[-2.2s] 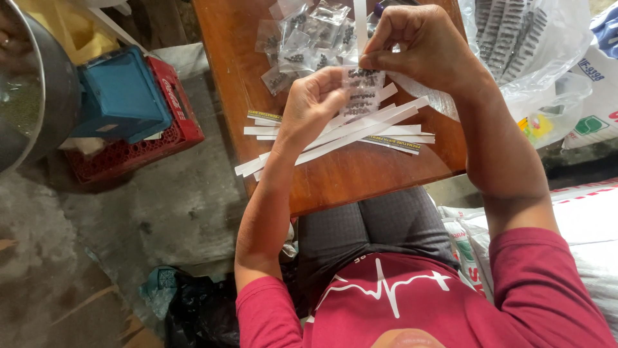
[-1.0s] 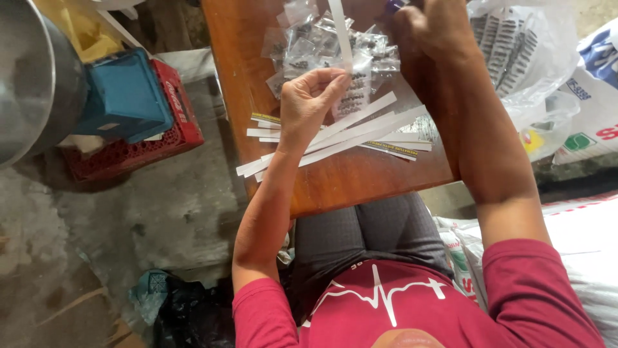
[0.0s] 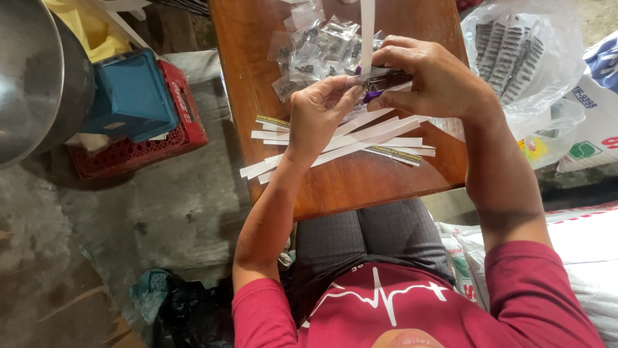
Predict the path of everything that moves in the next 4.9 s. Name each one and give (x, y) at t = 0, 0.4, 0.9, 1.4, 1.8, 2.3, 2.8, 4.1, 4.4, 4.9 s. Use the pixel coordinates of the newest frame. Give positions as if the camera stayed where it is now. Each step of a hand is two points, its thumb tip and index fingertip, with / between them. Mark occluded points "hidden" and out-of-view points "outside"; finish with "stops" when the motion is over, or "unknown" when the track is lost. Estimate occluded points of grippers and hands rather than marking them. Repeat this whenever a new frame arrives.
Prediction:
white paper strip with stapled packets: (366, 64) (371, 65) (367, 64) (357, 65) (392, 92) (382, 80) (355, 55) (361, 60) (359, 60) (366, 63)
purple and metal stapler: (386, 81) (383, 79) (376, 77) (408, 11) (409, 14) (411, 18) stops
small clear packet of peppercorns: hidden hidden hidden hidden (307, 15) (331, 13) (379, 63) (380, 80) stops
left hand: (361, 92)/(359, 81) (358, 91)/(356, 80) (352, 90)/(350, 77) (352, 92)/(354, 85) (374, 121)/(376, 109) (369, 114)/(368, 104) (359, 92)/(357, 88) (361, 92)/(361, 86) (360, 93)/(359, 87) (364, 96)/(363, 91)
right hand: (369, 108)/(373, 75) (364, 101)/(358, 72) (356, 94)/(355, 69) (396, 32)/(398, 23) (329, 8)/outside (331, 4)/(336, 6) (384, 50)/(385, 49) (390, 53)/(371, 68) (387, 61)/(368, 75) (375, 74)/(371, 75)

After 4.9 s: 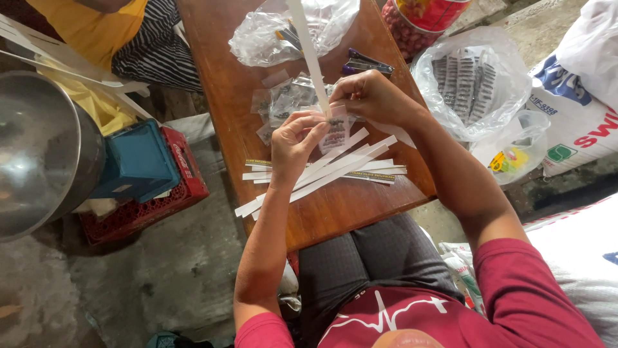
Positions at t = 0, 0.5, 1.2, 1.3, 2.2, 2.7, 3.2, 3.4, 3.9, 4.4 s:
white paper strip with stapled packets: (323, 101) (316, 102) (328, 108) (330, 109) (327, 112) (325, 111) (316, 108) (311, 108) (320, 110) (325, 107)
purple and metal stapler: (367, 64) (367, 64) (367, 64) (367, 64) (367, 64) (367, 64) (353, 56) (355, 57) (343, 101) (334, 112)
small clear packet of peppercorns: (335, 113) (327, 113) (334, 117) (335, 118) (334, 123) (333, 118) (324, 113) (319, 113) (324, 118) hidden
left hand: (327, 126)/(326, 122) (316, 120)/(318, 120) (329, 131)/(328, 127) (331, 131)/(330, 128) (328, 128)/(329, 124) (326, 127)/(325, 121) (317, 121)/(317, 117) (313, 120)/(313, 117) (320, 125)/(319, 118) (321, 127)/(321, 118)
right hand: (332, 108)/(329, 109) (330, 109)/(329, 109) (328, 111)/(335, 105) (328, 112)/(337, 106) (325, 115)/(337, 110) (336, 85)/(337, 89) (362, 51)/(357, 56) (352, 65)/(355, 72) (334, 124)/(321, 94) (324, 132)/(317, 113)

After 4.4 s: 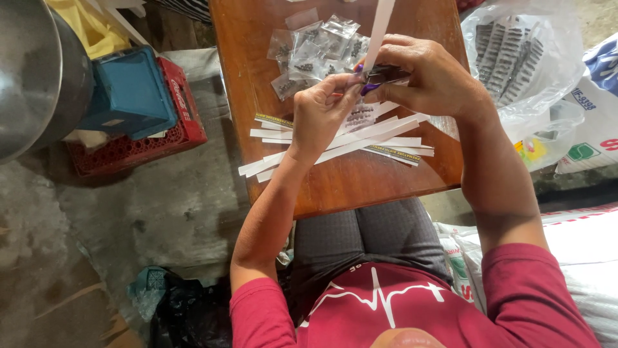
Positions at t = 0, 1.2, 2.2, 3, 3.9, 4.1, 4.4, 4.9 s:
white paper strip with stapled packets: (369, 68) (315, 51) (272, 33) (351, 71) (358, 72) (353, 66) (364, 73) (370, 79)
purple and metal stapler: (383, 77) (416, 12) (421, 18) stops
small clear packet of peppercorns: hidden (326, 51) (285, 33) hidden hidden hidden hidden hidden
small clear packet of peppercorns: hidden hidden (331, 18) (369, 73) (372, 75) (364, 75) (375, 79) (376, 79)
left hand: (360, 92)/(361, 80) (316, 63)/(316, 61) (279, 50)/(279, 46) (352, 93)/(349, 99) (356, 88)/(355, 91) (350, 83)/(350, 80) (361, 91)/(362, 91) (362, 99)/(367, 87)
right hand: (364, 100)/(360, 74) (396, 22)/(420, 12) (340, 14)/(341, 15) (367, 66)/(371, 82) (373, 67)/(374, 57) (397, 30)/(396, 34) (373, 66)/(388, 67) (367, 73)/(388, 67)

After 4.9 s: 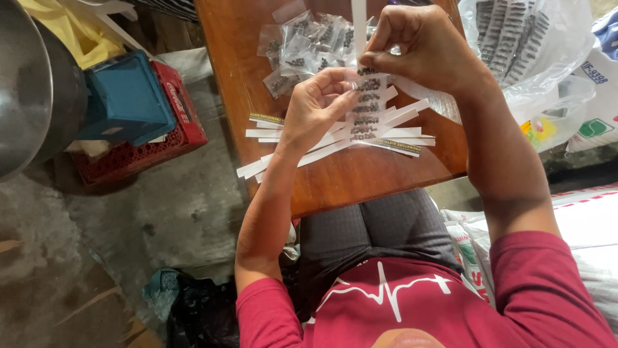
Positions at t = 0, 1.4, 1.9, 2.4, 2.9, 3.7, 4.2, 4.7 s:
white paper strip with stapled packets: (362, 72) (350, 67) (350, 66) (346, 64) (341, 62) (352, 65) stops
purple and metal stapler: (408, 3) (408, 3) (408, 3) (406, 2) outside (390, 56) (377, 66) (372, 68)
small clear packet of peppercorns: (368, 72) (359, 73) (359, 72) (357, 69) (353, 65) (360, 71) hidden hidden
left hand: (355, 93)/(359, 80) (348, 79)/(348, 73) (350, 79)/(349, 72) (344, 78)/(344, 70) (340, 74)/(340, 67) (350, 82)/(350, 69) stops
right hand: (358, 65)/(379, 57) (352, 62)/(361, 61) (352, 62)/(360, 60) (388, 13)/outside (409, 4)/outside (373, 83)/(361, 40) (359, 90)/(349, 64) (359, 89)/(348, 58)

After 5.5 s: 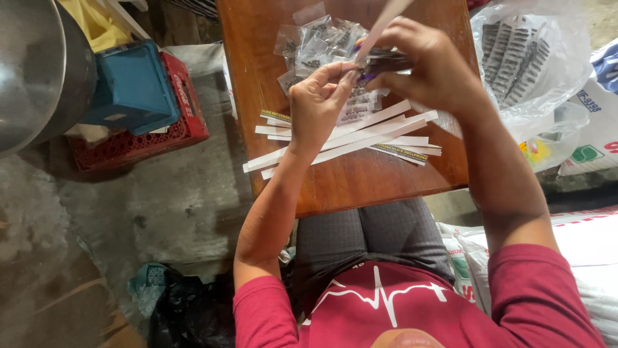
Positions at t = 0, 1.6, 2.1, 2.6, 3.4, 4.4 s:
white paper strip with stapled packets: (360, 62) (282, 39) (367, 83) (384, 78) (382, 75) (376, 89)
purple and metal stapler: (384, 64) hidden (450, 20) stops
small clear packet of peppercorns: hidden (292, 40) (376, 100) hidden hidden hidden
small clear packet of peppercorns: hidden hidden (393, 57) (395, 75) (394, 74) (382, 83)
left hand: (355, 78)/(354, 67) (283, 54)/(283, 48) (363, 98)/(369, 98) (374, 95)/(377, 79) (374, 94)/(374, 80) (372, 90)/(373, 85)

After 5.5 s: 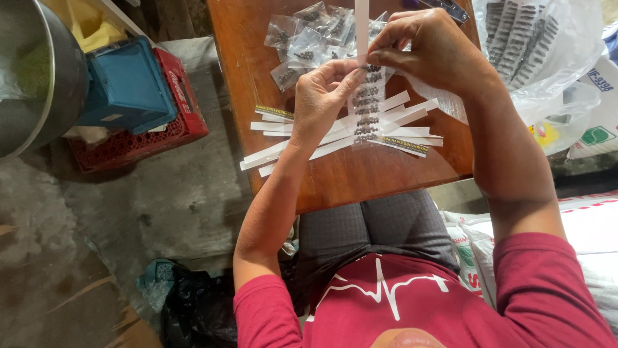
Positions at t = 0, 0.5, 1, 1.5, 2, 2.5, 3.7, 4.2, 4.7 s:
purple and metal stapler: (442, 8) (430, 1) (418, 24) (403, 52) (386, 61) (372, 60) (398, 40) (391, 54) (380, 60)
right hand: (368, 60)/(369, 58) outside outside/(434, 8) (384, 85)/(379, 44) (368, 90)/(364, 59) (360, 77)/(358, 55) (390, 60)/(374, 27) (374, 83)/(372, 42) (362, 89)/(359, 54)

